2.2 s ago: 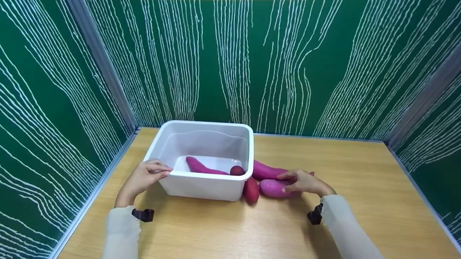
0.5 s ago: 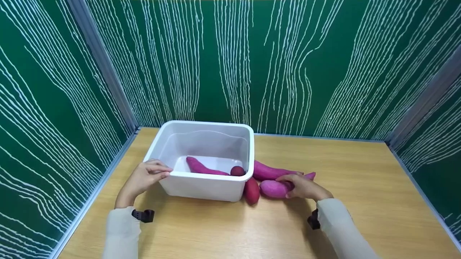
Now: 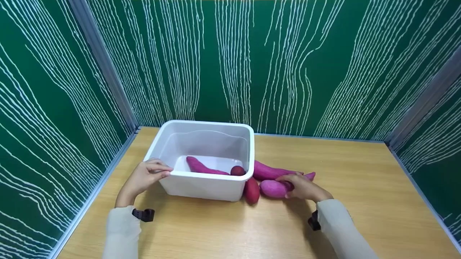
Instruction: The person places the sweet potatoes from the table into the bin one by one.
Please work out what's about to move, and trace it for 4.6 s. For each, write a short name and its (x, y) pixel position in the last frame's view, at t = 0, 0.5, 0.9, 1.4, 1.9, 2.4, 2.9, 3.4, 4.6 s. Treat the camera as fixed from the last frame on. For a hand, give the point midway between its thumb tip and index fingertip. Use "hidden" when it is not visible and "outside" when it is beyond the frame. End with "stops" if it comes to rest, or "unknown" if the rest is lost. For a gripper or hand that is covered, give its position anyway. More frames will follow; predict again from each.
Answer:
long light-purple sweet potato: (287, 189) (287, 188) (287, 188) (287, 188) (287, 189) (287, 188) (287, 187) (287, 186) (285, 178)
right hand: (290, 187) (289, 187) (290, 187) (290, 187) (289, 186) (289, 183) (289, 180) (291, 176) (290, 165)

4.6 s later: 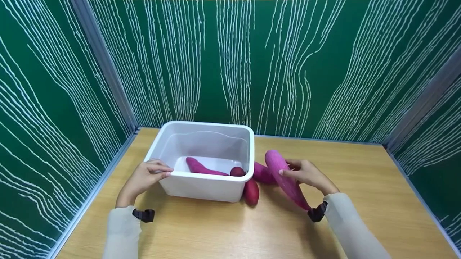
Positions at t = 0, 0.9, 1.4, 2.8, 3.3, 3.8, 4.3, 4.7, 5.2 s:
long light-purple sweet potato: (285, 178) (283, 169) (281, 164) (273, 155) (268, 151) (262, 146) (256, 141) (252, 137) (247, 131)
right hand: (290, 166) (289, 156) (287, 150) (278, 140) (275, 135) (269, 129) (264, 124) (260, 119) (256, 114)

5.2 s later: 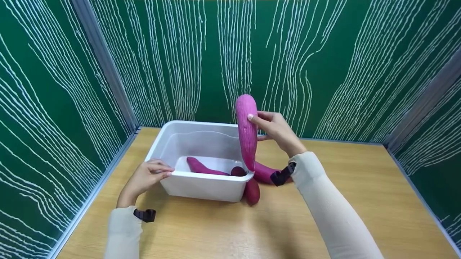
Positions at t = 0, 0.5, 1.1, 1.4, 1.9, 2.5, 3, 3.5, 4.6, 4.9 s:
long light-purple sweet potato: (247, 131) (243, 131) (238, 136) (236, 139) (232, 143) (215, 160) stops
right hand: (257, 114) (254, 114) (250, 120) (248, 123) (244, 127) (243, 133) (244, 135) (249, 135) (269, 138) (273, 142)

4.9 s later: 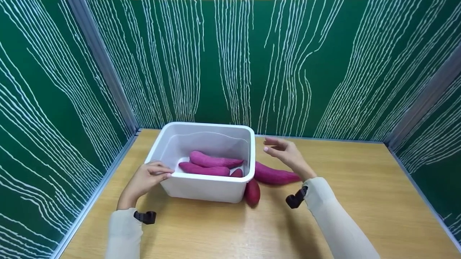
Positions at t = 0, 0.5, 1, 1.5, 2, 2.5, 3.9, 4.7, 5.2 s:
right hand: (273, 142) (278, 151) (282, 157) (285, 163) (289, 167) (289, 171) (289, 175) (291, 177) (294, 178)

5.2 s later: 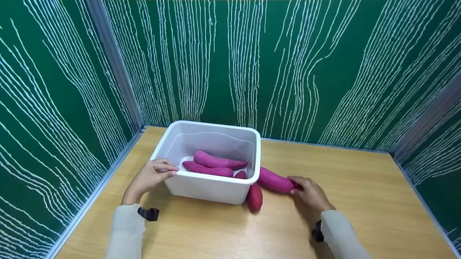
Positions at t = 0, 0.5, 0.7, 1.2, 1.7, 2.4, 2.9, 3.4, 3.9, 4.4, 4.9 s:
thick magenta sweet potato: (278, 183) (279, 181) (280, 180) (284, 177) (286, 173) (288, 170) (289, 166) (290, 163) (291, 158) (291, 155) (287, 152)
right hand: (298, 183) (301, 181) (303, 181) (307, 178) (308, 174) (311, 170) (312, 166) (314, 163) (316, 159) (315, 156) (312, 153)

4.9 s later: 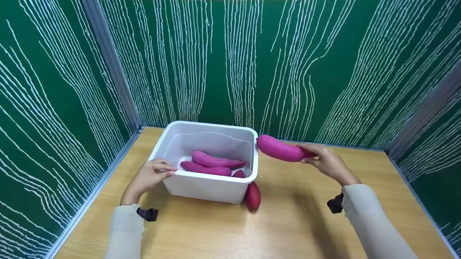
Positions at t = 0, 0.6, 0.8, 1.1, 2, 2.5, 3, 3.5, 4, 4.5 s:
thick magenta sweet potato: (285, 150) (279, 148) (276, 147) (272, 145) (253, 144) (247, 144) (241, 144) (232, 144) (225, 145) (220, 147)
right hand: (308, 151) (302, 149) (300, 148) (296, 146) (278, 143) (271, 144) (265, 144) (258, 144) (251, 145) (246, 146)

